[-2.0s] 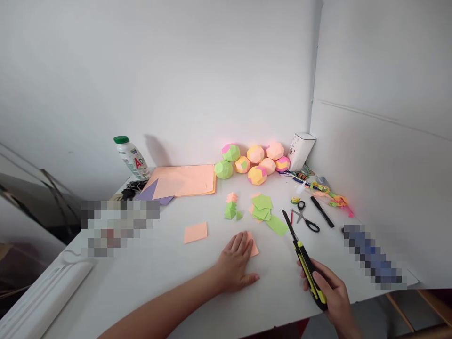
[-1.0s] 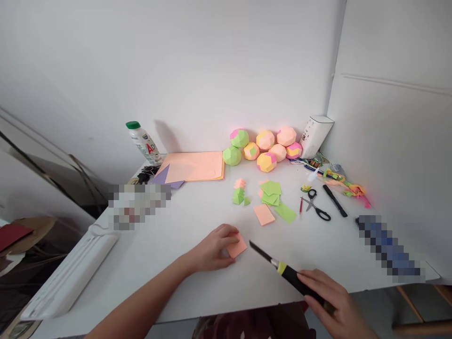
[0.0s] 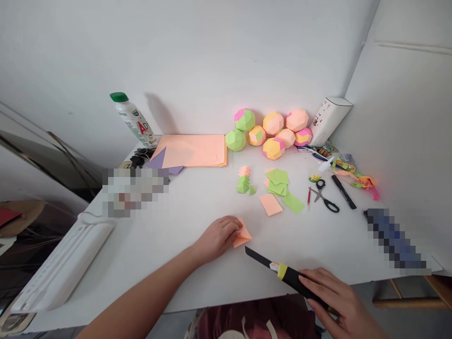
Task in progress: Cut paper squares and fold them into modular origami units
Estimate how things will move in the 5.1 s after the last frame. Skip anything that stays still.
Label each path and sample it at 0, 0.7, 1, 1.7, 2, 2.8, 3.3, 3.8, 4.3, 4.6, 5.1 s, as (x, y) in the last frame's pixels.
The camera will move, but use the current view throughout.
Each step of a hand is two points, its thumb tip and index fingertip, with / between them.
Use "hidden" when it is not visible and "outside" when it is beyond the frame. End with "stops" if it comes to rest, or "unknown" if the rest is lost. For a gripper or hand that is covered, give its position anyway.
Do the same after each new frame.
black and yellow utility knife: (292, 279) (290, 275) (286, 277) (274, 261) (270, 253) (272, 255) (265, 244) (284, 251) (294, 268) (294, 286) (290, 286)
left hand: (238, 231)/(243, 235) (242, 239)/(248, 239) (242, 240)/(248, 237) (240, 240)/(244, 241) (238, 239)/(242, 242) (237, 239)/(242, 242) (236, 240)/(242, 242) (238, 244)/(243, 239) (233, 254)/(249, 240) (239, 252)/(246, 238) (239, 250)/(240, 247)
right hand: (313, 299)/(297, 278) (305, 298)/(294, 276) (302, 301)/(289, 283) (287, 275)/(275, 263) (282, 266)/(271, 254) (283, 271)/(273, 258) (276, 255)/(267, 244) (295, 266)/(287, 252) (309, 289)/(299, 271) (315, 308)/(300, 288) (312, 306)/(296, 289)

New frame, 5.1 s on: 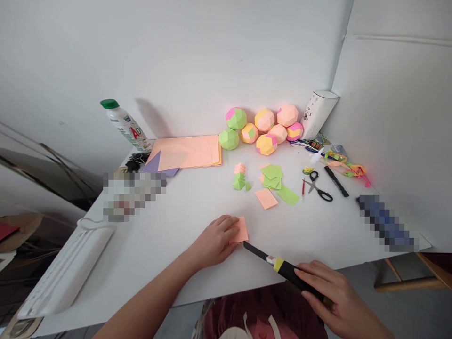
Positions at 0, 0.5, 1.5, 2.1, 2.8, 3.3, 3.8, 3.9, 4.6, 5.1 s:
black and yellow utility knife: (287, 271) (290, 277) (284, 280) (275, 262) (298, 235) (315, 222) (316, 222) (315, 220) (308, 226) (311, 224)
left hand: (238, 242)/(239, 239) (235, 238)/(240, 237) (241, 237)/(247, 228) (240, 238)/(249, 227) (236, 237)/(242, 234) (232, 225)/(239, 223) (233, 222)/(238, 223) (233, 223)/(238, 222) (231, 226)/(236, 223) (229, 227)/(234, 218)
right hand: (309, 287)/(293, 273) (312, 296)/(295, 279) (304, 300)/(289, 286) (288, 276)/(278, 264) (307, 237)/(295, 226) (316, 204)/(305, 226) (317, 203)/(305, 226) (315, 203)/(305, 225) (300, 221)/(298, 212) (307, 230)/(302, 201)

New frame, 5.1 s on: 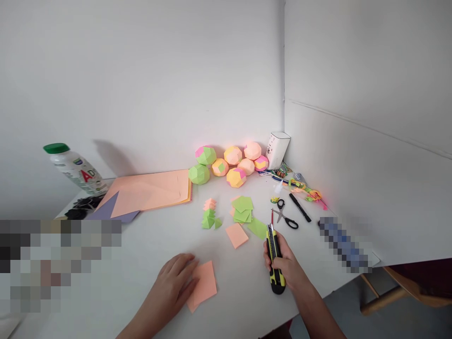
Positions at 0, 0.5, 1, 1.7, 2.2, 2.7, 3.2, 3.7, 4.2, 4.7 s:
black and yellow utility knife: (275, 260) (295, 225) (300, 229) stops
peach paper square: (202, 286) (203, 287) (209, 283) (210, 285) (212, 248) (217, 263) (218, 268) (218, 269) (215, 257) (213, 245)
peach paper square: hidden hidden hidden hidden (233, 228) (258, 218) stops
small green origami unit: (218, 223) (218, 223) (218, 223) (218, 223) (218, 223) (218, 223) (216, 220) (205, 226) (197, 228) (194, 228)
left hand: (192, 277)/(199, 265) (193, 283)/(190, 278) (199, 282)/(200, 269) (199, 286)/(201, 279) (209, 243)/(201, 263) (215, 259)/(206, 274) (217, 265)/(207, 277) (217, 268)/(205, 277) (214, 255)/(208, 269) (207, 242)/(216, 243)
right hand: (273, 265)/(267, 233) (296, 229)/(293, 214) (226, 264)/(218, 252) (217, 283)/(216, 275) (235, 225)/(235, 224) (260, 208)/(260, 202) (220, 223)/(211, 217) (208, 225)/(203, 226) (205, 224)/(204, 214) (224, 247)/(219, 251)

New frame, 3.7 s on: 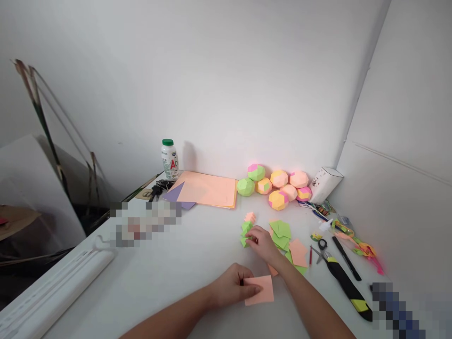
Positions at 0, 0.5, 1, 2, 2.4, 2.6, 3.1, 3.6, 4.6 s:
peach paper square: (259, 290) (258, 276) (258, 262) (253, 277) (255, 276) stops
left hand: (260, 289)/(245, 293) (258, 273)/(248, 286) (255, 257)/(257, 261) (252, 259)/(242, 267) (258, 272)/(250, 277) (254, 263)/(258, 280) (260, 277)/(255, 276) (258, 274)/(254, 281) (259, 281)/(250, 291)
right hand: (248, 240)/(244, 239) (247, 238)/(247, 228) (270, 269)/(264, 271) (265, 292)/(260, 263) (260, 283)/(257, 289) (259, 277)/(259, 282) (261, 270)/(262, 279) (262, 270)/(258, 277) (261, 271)/(262, 279)

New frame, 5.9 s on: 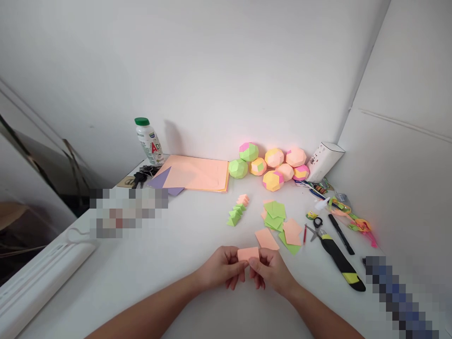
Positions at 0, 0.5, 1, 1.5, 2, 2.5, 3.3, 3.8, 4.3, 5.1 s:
left hand: (250, 261)/(244, 273) (247, 261)/(240, 265) (246, 255)/(238, 259) (246, 252)/(245, 254) (246, 252)/(246, 259) (246, 248)/(243, 259) (251, 258)/(249, 265) (251, 258)/(251, 268) (251, 260)/(250, 272) (251, 259)/(244, 273)
right hand: (250, 257)/(253, 267) (262, 253)/(263, 257) (255, 257)/(255, 266) (251, 256)/(246, 262) (256, 260)/(249, 247) (250, 262)/(245, 267) (252, 258)/(252, 261) (252, 257)/(252, 260) (252, 257)/(252, 258) (249, 262)/(251, 239)

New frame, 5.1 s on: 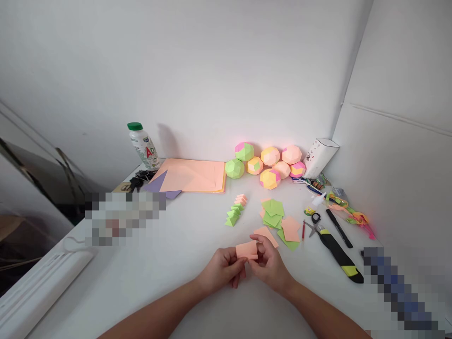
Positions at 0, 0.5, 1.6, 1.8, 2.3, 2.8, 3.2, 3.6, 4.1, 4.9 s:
peach paper square: (246, 250) (245, 253) (258, 241) (252, 248) (248, 253) (243, 256) (246, 256) (244, 264) (243, 261) (245, 257)
left hand: (249, 257)/(243, 272) (249, 263)/(242, 277) (248, 257)/(242, 261) (249, 256)/(246, 255) (248, 255)/(243, 261) (244, 246)/(241, 256) (246, 252)/(240, 261) (245, 252)/(238, 264) (246, 252)/(238, 263) (251, 263)/(250, 268)
right hand: (248, 261)/(250, 238) (249, 265)/(248, 241) (260, 253)/(257, 239) (253, 258)/(251, 244) (260, 252)/(256, 238) (248, 259)/(255, 263) (247, 267)/(249, 252) (249, 280)/(242, 255) (248, 273)/(246, 270) (250, 258)/(251, 260)

